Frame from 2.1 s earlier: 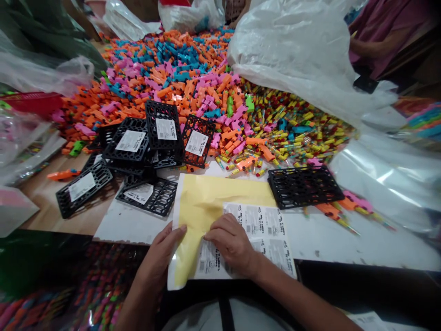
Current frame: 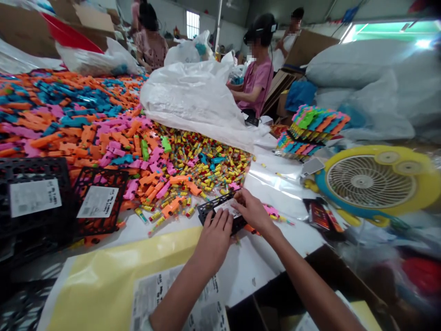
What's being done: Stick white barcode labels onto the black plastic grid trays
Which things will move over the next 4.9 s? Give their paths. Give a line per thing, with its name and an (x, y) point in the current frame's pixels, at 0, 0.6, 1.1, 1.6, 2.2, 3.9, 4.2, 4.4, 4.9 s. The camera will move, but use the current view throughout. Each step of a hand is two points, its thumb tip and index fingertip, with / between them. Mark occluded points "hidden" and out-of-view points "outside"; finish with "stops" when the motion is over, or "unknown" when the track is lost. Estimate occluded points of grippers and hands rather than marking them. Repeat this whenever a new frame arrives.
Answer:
yellow label backing sheet: (134, 285) (134, 285) (134, 285) (143, 329) (152, 323) (155, 325) (134, 292) stops
black plastic grid tray: (222, 213) (229, 211) (131, 179) (100, 209) stops
black plastic grid tray: hidden hidden (222, 227) (225, 225) (225, 225) (225, 225) (225, 225) (225, 225) (221, 217)
white barcode label: (226, 210) (236, 210) (132, 178) (104, 206) stops
white barcode label: (147, 294) (147, 294) (147, 294) (147, 294) (147, 294) (188, 276) (226, 222) stops
left hand: (235, 236)/(233, 214) (237, 236)/(230, 207) (119, 204)/(119, 179) outside outside/(89, 311) (110, 311)/(115, 296) (96, 297)/(33, 279) (184, 264)/(174, 231) (235, 253)/(237, 228)
right hand: (233, 203)/(234, 200) (239, 194)/(245, 185) (214, 225)/(212, 216) (160, 285)/(152, 279) (160, 290)/(154, 280) (216, 259)/(221, 262) (234, 213)/(239, 209) (232, 212)/(233, 208) (231, 210)/(231, 198)

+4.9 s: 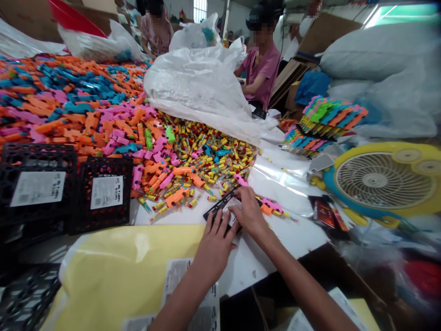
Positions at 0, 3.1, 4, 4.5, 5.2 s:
yellow label backing sheet: (134, 280) (134, 280) hidden hidden (156, 269)
black plastic grid tray: (224, 210) hidden (17, 206) stops
black plastic grid tray: hidden hidden (147, 181) (63, 174) (63, 174)
white barcode label: (231, 212) hidden (41, 197) stops
right hand: (234, 203)/(235, 192) (270, 270)/(274, 266) (175, 183)/(176, 170) (199, 225)/(195, 218) (153, 290)/(148, 288)

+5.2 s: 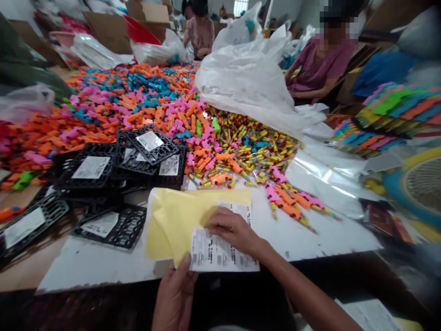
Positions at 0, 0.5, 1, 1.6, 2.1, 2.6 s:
yellow label backing sheet: (200, 228) (196, 224) (189, 228) (192, 236) stops
white barcode label: (202, 248) (196, 242) (190, 245) (187, 254) (190, 254) (191, 253)
left hand: (192, 252)/(191, 244) (187, 235)/(184, 223) (177, 233)/(173, 222) (173, 235)/(166, 224) (173, 233)/(170, 224) (174, 234)/(173, 224)
right hand: (208, 231)/(204, 230) (194, 226)/(192, 217) (192, 228)/(189, 224) (192, 232)/(188, 231) (191, 231)/(190, 233) (193, 231)/(192, 228)

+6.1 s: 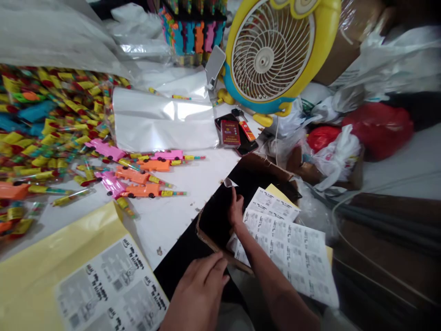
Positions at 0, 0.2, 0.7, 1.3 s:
black plastic grid tray: hidden hidden (248, 211) (143, 286)
white barcode label: (229, 184) (227, 184) (307, 172) (202, 267)
left hand: (221, 278)/(227, 262) (218, 261)/(224, 253) (221, 240)/(209, 215) (103, 307)/(134, 264)

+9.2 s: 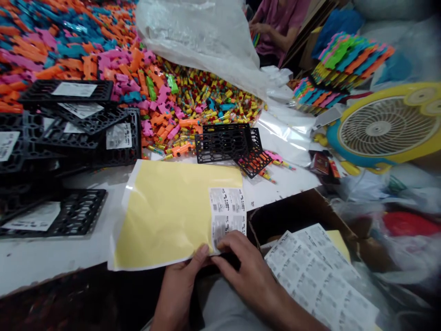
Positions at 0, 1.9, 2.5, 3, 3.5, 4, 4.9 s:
yellow label backing sheet: (181, 214) (182, 188) (182, 188) (182, 188) (185, 200) (171, 210) (170, 210)
black plastic grid tray: (224, 143) (224, 143) (224, 140) (216, 133) (84, 121) stops
small stack of black grid trays: (248, 154) (248, 154) (248, 154) (242, 154) (240, 146) stops
white barcode label: (220, 230) (220, 143) (225, 142) (217, 127) (82, 118) stops
left hand: (208, 243)/(207, 233) (212, 206)/(219, 192) (229, 164)/(231, 139) (213, 139)/(219, 124) (160, 166)/(153, 174) (180, 242)/(177, 232) (186, 229)/(177, 223)
right hand: (219, 256)/(220, 254) (234, 144)/(227, 144) (243, 141)/(235, 139) (252, 130)/(252, 122) (216, 177)/(212, 166) (208, 215)/(200, 202) (210, 207)/(206, 213)

